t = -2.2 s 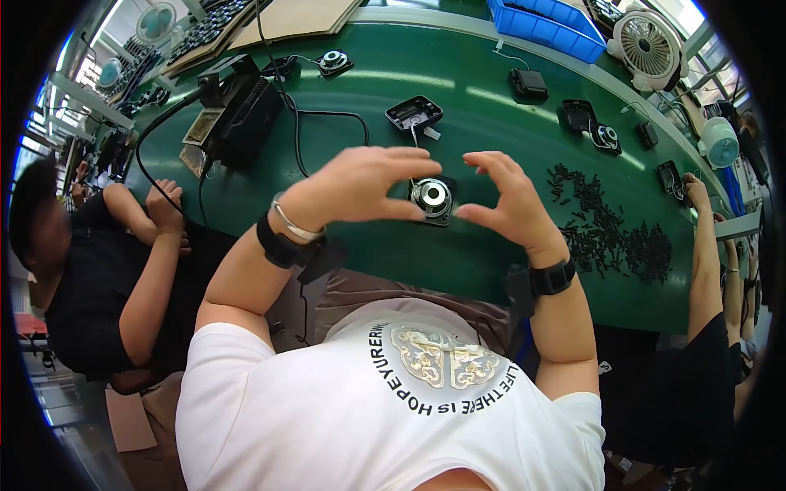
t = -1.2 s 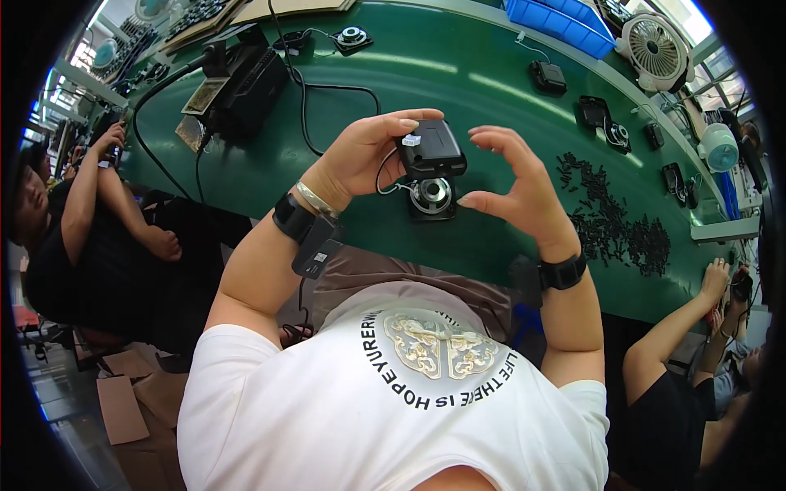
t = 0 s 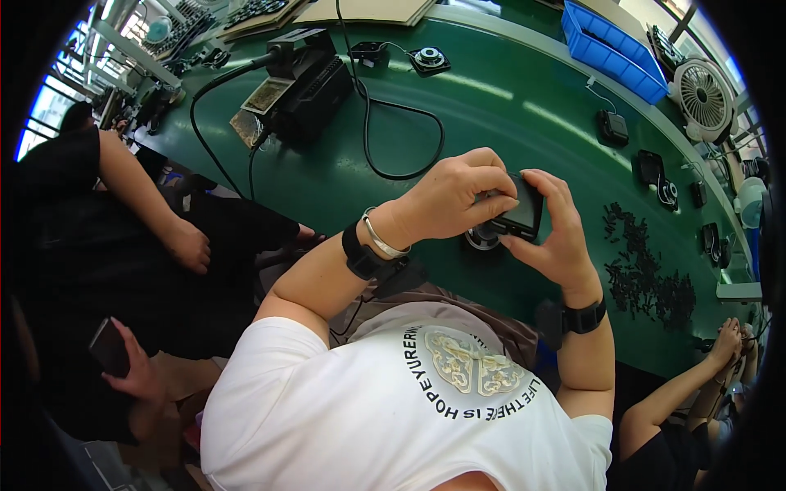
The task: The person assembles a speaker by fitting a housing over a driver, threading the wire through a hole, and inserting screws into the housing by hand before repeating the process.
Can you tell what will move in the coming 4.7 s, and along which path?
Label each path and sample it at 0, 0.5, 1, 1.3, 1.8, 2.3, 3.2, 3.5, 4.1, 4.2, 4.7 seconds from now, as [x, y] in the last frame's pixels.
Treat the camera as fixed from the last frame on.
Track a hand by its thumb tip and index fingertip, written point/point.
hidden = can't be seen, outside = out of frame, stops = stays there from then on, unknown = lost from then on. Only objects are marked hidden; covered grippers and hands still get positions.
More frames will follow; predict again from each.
black speaker housing: [516, 206] [502, 222] [499, 216] [494, 218] [493, 225] [494, 229] [492, 241] [490, 241] [486, 241] stops
left hand: [509, 212]/[513, 193] [489, 181]/[493, 151] [486, 206]/[478, 173] [489, 210]/[484, 203] [478, 193]/[482, 192] [478, 216]/[480, 208] [478, 264]/[481, 187] [473, 260]/[484, 188] [470, 261]/[483, 189] [464, 256]/[478, 195] [482, 259]/[491, 238]
right hand: [507, 236]/[526, 174] [500, 247]/[507, 191] [495, 243]/[508, 184] [486, 244]/[498, 187] [483, 250]/[492, 191] [488, 255]/[497, 199] [501, 267]/[493, 211] [500, 268]/[492, 213] [495, 268]/[493, 215] [490, 263]/[493, 212] [481, 253]/[503, 203]

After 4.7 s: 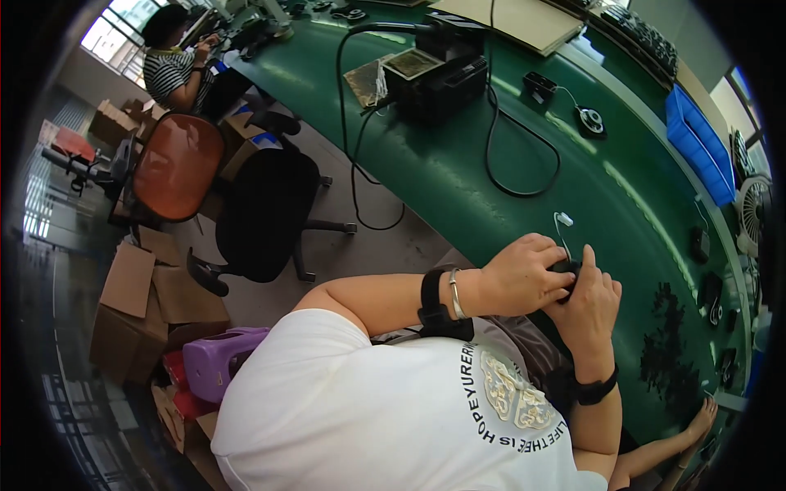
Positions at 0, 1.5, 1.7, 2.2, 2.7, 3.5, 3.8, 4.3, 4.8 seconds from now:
left hand: [558, 294]/[571, 278] [531, 300]/[568, 289] [531, 301]/[570, 292] unknown
right hand: [555, 289]/[589, 250] [648, 304]/[653, 299] [653, 316]/[657, 314] [650, 310]/[651, 307] [587, 281]/[589, 276] [656, 316]/[662, 313] [656, 311]/[660, 310] [595, 296]/[590, 278] [654, 325]/[658, 319]

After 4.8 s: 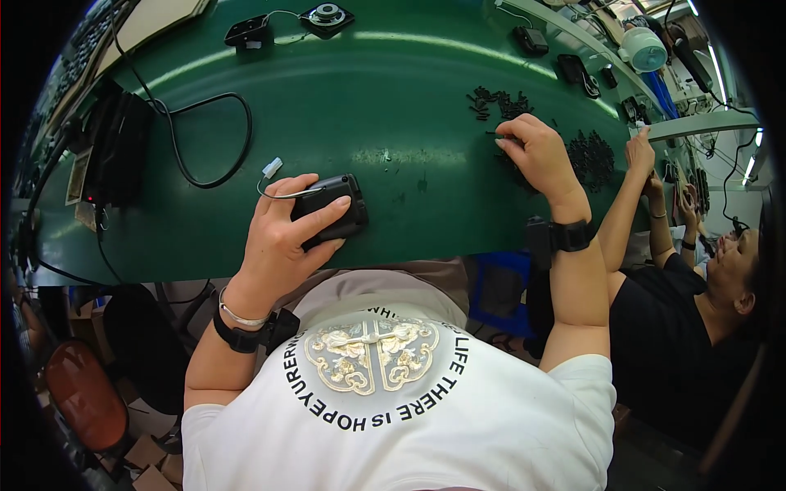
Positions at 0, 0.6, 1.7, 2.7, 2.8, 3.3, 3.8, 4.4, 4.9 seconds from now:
small black screw: [491, 134] [386, 220] hidden hidden hidden hidden hidden hidden hidden
left hand: [332, 242]/[348, 202] [333, 241]/[348, 200] [332, 238]/[350, 199] [344, 228]/[358, 194] [344, 229]/[357, 194] [332, 237]/[349, 198] [338, 237]/[354, 197] [350, 233]/[363, 200] [352, 234]/[364, 203]
right hand: [502, 138]/[501, 129] [399, 214]/[395, 210] [503, 120]/[510, 114] [344, 236]/[333, 231] [345, 238]/[332, 232] [512, 158]/[514, 149] [493, 146]/[491, 140] [342, 181]/[338, 176] [336, 180]/[328, 173]

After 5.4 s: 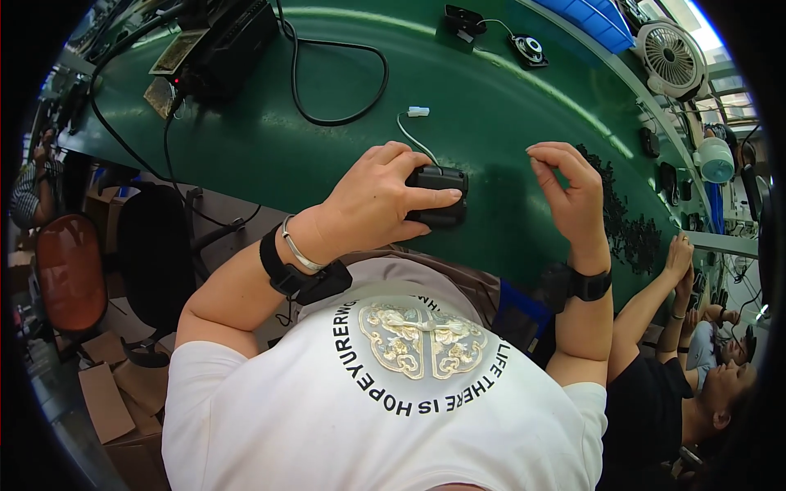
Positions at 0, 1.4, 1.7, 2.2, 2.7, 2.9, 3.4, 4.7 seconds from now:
black speaker housing: [436, 196] [583, 63] [612, 84] stops
black speaker housing: [464, 21] [464, 21] [464, 21] [464, 21] [394, 51] [353, 88] [369, 84] [405, 101]
silver speaker driver on black plate: [528, 49] [528, 49] [530, 47] [533, 43] [431, 134] [428, 170] [421, 170] [411, 165]
left hand: [416, 226]/[453, 200] [579, 100]/[588, 78] [547, 66]/[547, 48] [516, 60]/[515, 20] [402, 160]/[460, 92] [417, 193]/[456, 123] [311, 95]/[330, 41] [383, 76]/[409, 94]
right hand: [534, 162]/[531, 151] [497, 157]/[496, 149] [499, 154]/[501, 147] [501, 147]/[503, 140] [514, 142]/[513, 136] [508, 149]/[510, 138] [437, 206]/[437, 126] [433, 91]/[428, 77]

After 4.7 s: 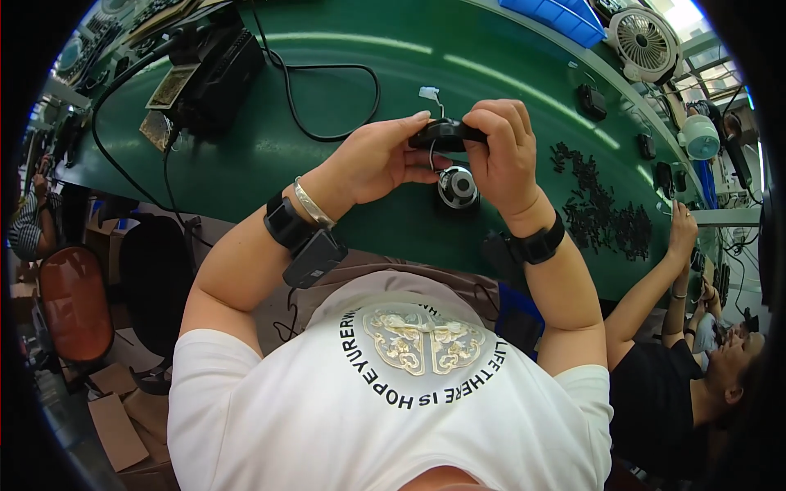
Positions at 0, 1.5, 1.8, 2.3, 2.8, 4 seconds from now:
black speaker housing: [447, 135] [458, 186] [458, 189] [455, 190] [445, 192] [425, 209]
left hand: [425, 113]/[444, 126] [445, 115]/[445, 117] [441, 162]/[439, 125] [421, 209]/[422, 123] [407, 244]/[416, 230] [411, 237]/[436, 199]
right hand: [468, 125]/[470, 118] [457, 212]/[452, 150] [459, 216]/[450, 154] [457, 218]/[446, 157] [433, 222]/[451, 161] [559, 172]/[560, 165]

